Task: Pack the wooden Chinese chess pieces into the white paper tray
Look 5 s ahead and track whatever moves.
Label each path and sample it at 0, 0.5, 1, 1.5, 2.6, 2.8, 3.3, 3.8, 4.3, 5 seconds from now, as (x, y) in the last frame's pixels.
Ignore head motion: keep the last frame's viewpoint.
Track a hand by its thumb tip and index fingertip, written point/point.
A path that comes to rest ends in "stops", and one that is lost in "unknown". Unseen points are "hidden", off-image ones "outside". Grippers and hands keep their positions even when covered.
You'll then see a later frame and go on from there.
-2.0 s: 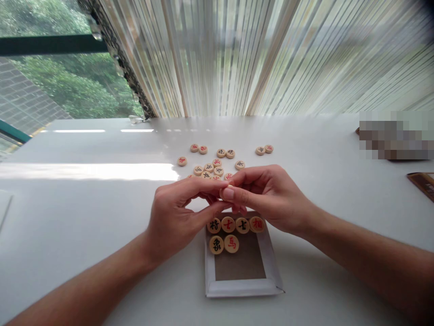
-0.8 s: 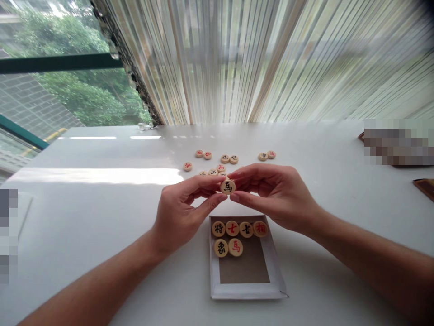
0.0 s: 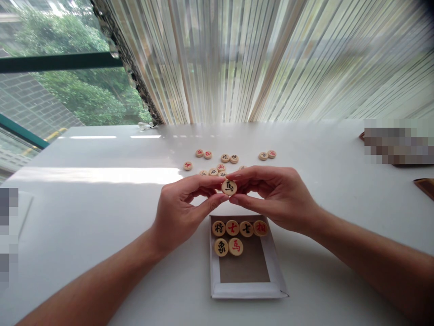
wooden chess piece with black horse character: (229, 187) (229, 188) (232, 197) (233, 196) (232, 199) (233, 197) (233, 197) (233, 197) (229, 198) (245, 222)
left hand: (228, 197)/(226, 181) (230, 198)/(231, 182) (232, 204)/(239, 190) (233, 206)/(239, 191) (234, 208)/(238, 195) (234, 206)/(237, 193) (235, 208)/(237, 192) (235, 207)/(238, 190) (227, 200)/(230, 198) (235, 223)/(239, 223)
right hand: (229, 210)/(224, 181) (228, 203)/(223, 195) (225, 214)/(228, 205) (228, 201)/(232, 208) (223, 211)/(241, 214) (225, 209)/(239, 214) (230, 204)/(238, 214) (229, 213)/(237, 212) (233, 211)/(226, 194) (240, 231)/(238, 220)

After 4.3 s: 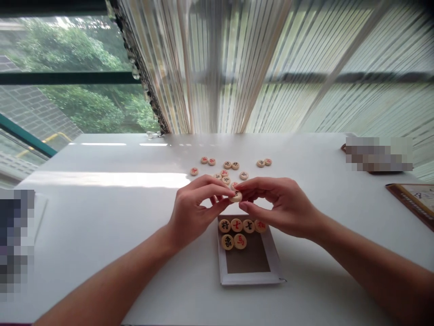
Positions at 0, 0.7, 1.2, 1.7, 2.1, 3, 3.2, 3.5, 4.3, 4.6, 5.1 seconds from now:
wooden chess piece with black horse character: (235, 197) (249, 217) (261, 234) (258, 250) (255, 247) (253, 240) stops
left hand: (234, 199)/(237, 197) (241, 217)/(244, 216) (234, 206)/(241, 208) (230, 203)/(241, 206) (230, 204)/(240, 206) (231, 203)/(240, 206) (230, 203)/(239, 205) (226, 196)/(235, 198) (193, 165)/(195, 163) (193, 168)/(195, 166) (186, 165)/(192, 161)
right hand: (239, 207)/(233, 194) (246, 224)/(243, 216) (265, 242)/(257, 238) (263, 252)/(259, 261) (260, 247)/(259, 258) (259, 243)/(260, 254) (263, 242)/(260, 250) (282, 197)/(281, 207) (261, 126)/(258, 139) (253, 148)/(254, 156) (255, 155)/(257, 163)

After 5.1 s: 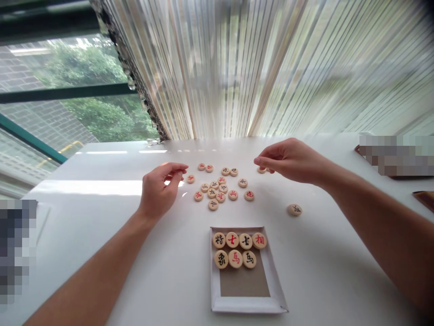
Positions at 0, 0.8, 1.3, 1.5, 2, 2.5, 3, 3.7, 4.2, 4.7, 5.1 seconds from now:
wooden chess piece with black horse character: (205, 187) (205, 187) (205, 187) (205, 187) (204, 189) (204, 190) (201, 192) (212, 197) (224, 201) (227, 206) (242, 224)
wooden chess piece with red character: (198, 196) (198, 196) (198, 196) (198, 196) (196, 197) (195, 198) (193, 196) hidden hidden hidden (189, 198)
left hand: (181, 173)/(188, 168) (180, 175)/(189, 172) (192, 180)/(198, 179) (195, 182)/(200, 179) (207, 190)/(213, 185) (206, 192)/(212, 185) (205, 195)/(211, 182) (208, 187)/(205, 183) (226, 204)/(226, 195) (231, 208)/(230, 202) (249, 228)/(244, 224)
right hand: (255, 162)/(257, 170) (273, 161)/(275, 167) (266, 170)/(264, 172) (256, 175)/(254, 177) (244, 188)/(242, 191) (245, 189)/(243, 192) (246, 187)/(243, 190) (247, 186)/(244, 188) (243, 191)/(240, 195) (236, 209)/(234, 214) (241, 236)/(240, 230)

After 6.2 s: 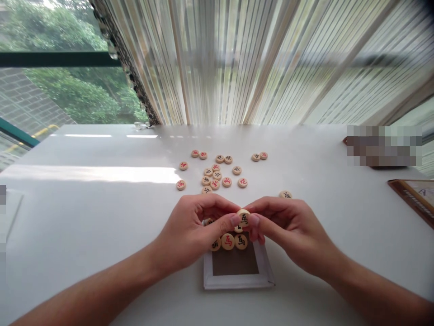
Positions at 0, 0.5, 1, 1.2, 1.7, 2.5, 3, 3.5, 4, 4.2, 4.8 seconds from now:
wooden chess piece with black horse character: (243, 218) (244, 216) (246, 221) (248, 222) (249, 224) (249, 220) (254, 226) (249, 224) (246, 213) (245, 214) (247, 219)
left hand: (246, 219)/(248, 217) (246, 219)/(250, 212) (245, 223)/(249, 220) (248, 225)/(251, 223) (250, 225)/(256, 222) (253, 224)/(254, 209) (247, 234)/(257, 224) (247, 232)/(254, 220) (240, 222)/(244, 209) (239, 221)/(244, 213) (242, 226)/(244, 216)
right hand: (241, 229)/(237, 217) (242, 233)/(240, 213) (240, 234)/(241, 223) (240, 234)/(242, 223) (246, 236)/(243, 220) (248, 244)/(248, 214) (245, 254)/(247, 224) (247, 244)/(242, 216) (248, 227)/(250, 208) (246, 227)/(246, 213) (246, 245)/(243, 213)

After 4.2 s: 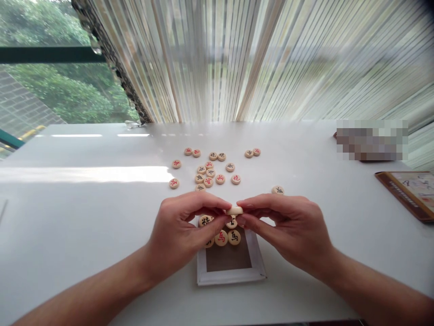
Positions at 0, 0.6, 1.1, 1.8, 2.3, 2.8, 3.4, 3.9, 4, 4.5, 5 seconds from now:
wooden chess piece with black horse character: (235, 211) (237, 216) (240, 224) (239, 225) (240, 229) (235, 215) (234, 223) (236, 230) (236, 235) (238, 239) (238, 239)
left hand: (229, 218)/(233, 209) (232, 223)/(234, 213) (237, 229)/(243, 223) (240, 234)/(244, 220) (241, 236)/(245, 224) (235, 223)/(236, 217) (234, 217)/(234, 232) (215, 197)/(220, 212) (214, 196)/(219, 211) (216, 198)/(221, 212) (217, 200)/(221, 212)
right hand: (237, 223)/(236, 209) (235, 242)/(233, 210) (234, 249)/(234, 223) (238, 248)/(233, 225) (238, 253)/(235, 228) (238, 233)/(233, 206) (237, 231)/(232, 219) (239, 234)/(239, 230) (239, 239)/(239, 236) (240, 243)/(238, 239) (241, 245)/(239, 242)

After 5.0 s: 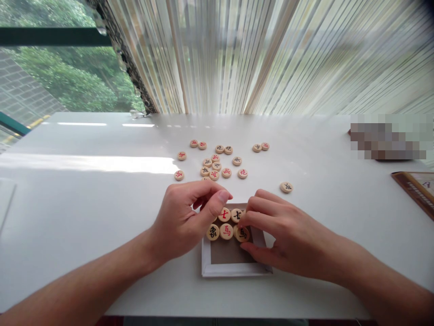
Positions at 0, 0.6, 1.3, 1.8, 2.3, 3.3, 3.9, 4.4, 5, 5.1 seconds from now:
left hand: (225, 192)/(228, 205) (225, 193)/(228, 205) (213, 180)/(217, 195) (185, 153)/(190, 160) (189, 157)/(193, 159) (183, 155)/(184, 154) (170, 156)/(177, 150) (174, 157)/(180, 150) stops
right hand: (246, 239)/(244, 236) (245, 237)/(247, 237) (244, 232)/(248, 232) (261, 173)/(260, 180) (236, 126)/(236, 131) unknown

